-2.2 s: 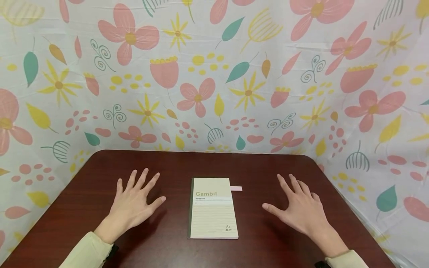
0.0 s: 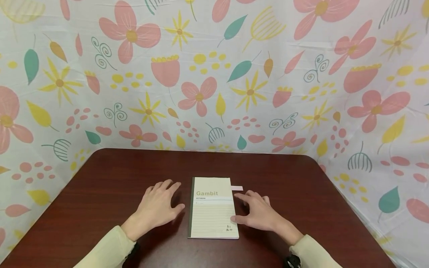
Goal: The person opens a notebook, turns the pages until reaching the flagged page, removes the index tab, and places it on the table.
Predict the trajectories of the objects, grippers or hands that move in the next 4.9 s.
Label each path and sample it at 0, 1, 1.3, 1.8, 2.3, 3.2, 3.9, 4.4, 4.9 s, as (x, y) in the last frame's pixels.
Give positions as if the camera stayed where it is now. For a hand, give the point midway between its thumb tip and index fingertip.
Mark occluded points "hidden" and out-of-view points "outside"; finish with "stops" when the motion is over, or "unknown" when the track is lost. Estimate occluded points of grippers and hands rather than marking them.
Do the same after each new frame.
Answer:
cream lined notebook: (213, 207) (213, 206) (213, 206) (213, 206) (212, 205) (210, 205) (208, 205) (206, 204) (200, 204)
right hand: (240, 206) (238, 204) (239, 200) (237, 193) (234, 190) (222, 186) (208, 186) (200, 188) (193, 194)

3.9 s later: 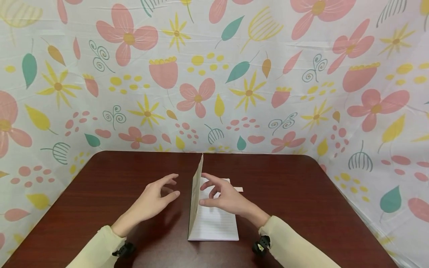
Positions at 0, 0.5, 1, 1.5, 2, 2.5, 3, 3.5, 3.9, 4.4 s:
cream lined notebook: (208, 206) (206, 206) (200, 206) (193, 206) stops
left hand: (186, 184) (183, 181) (175, 175) (168, 179) (162, 185) (160, 192) (160, 196) stops
right hand: (207, 188) (199, 190) (192, 196) (197, 198) (216, 202) (228, 211) stops

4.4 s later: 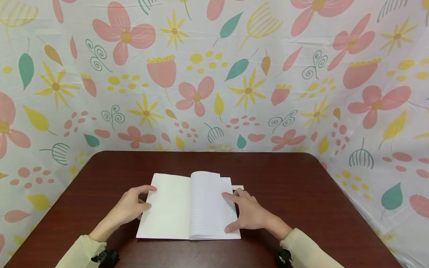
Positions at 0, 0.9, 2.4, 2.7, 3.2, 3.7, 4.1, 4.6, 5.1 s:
left hand: (161, 198) (161, 199) (161, 198) (161, 198) (160, 198) (162, 190) (162, 189) (162, 192) (160, 198)
right hand: (230, 212) (227, 207) (212, 192) (204, 191) (189, 194) (179, 199) (172, 204) (167, 211) (183, 213)

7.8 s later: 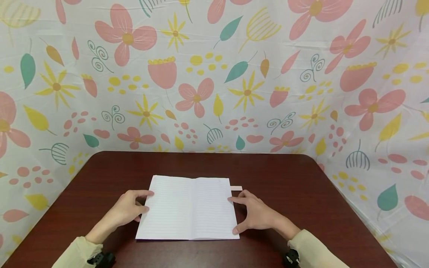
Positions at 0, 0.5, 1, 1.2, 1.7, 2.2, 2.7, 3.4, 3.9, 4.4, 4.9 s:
right hand: (236, 215) (235, 213) (233, 209) (232, 209) (231, 208) (229, 207) (226, 199) (223, 191) (218, 187) (207, 186) (196, 188)

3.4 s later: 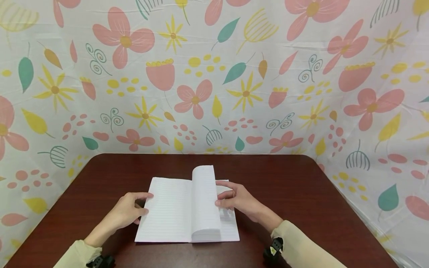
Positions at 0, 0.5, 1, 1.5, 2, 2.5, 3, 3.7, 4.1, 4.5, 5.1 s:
left hand: (158, 204) (158, 205) (158, 205) (158, 204) (158, 204) (159, 200) (159, 197) (159, 195) (158, 202) (157, 201) (158, 206)
right hand: (222, 193) (217, 188) (206, 187) (195, 190) (183, 193) (175, 195) (172, 198) (169, 204) (170, 205) (189, 205) (224, 208)

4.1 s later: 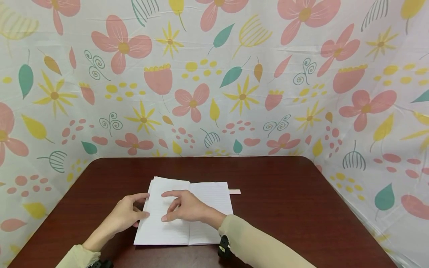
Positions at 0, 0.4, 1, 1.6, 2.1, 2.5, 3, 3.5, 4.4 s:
right hand: (169, 208) (187, 208) (222, 210) (233, 215) (234, 217) (233, 218) (233, 219) (234, 218) (234, 215)

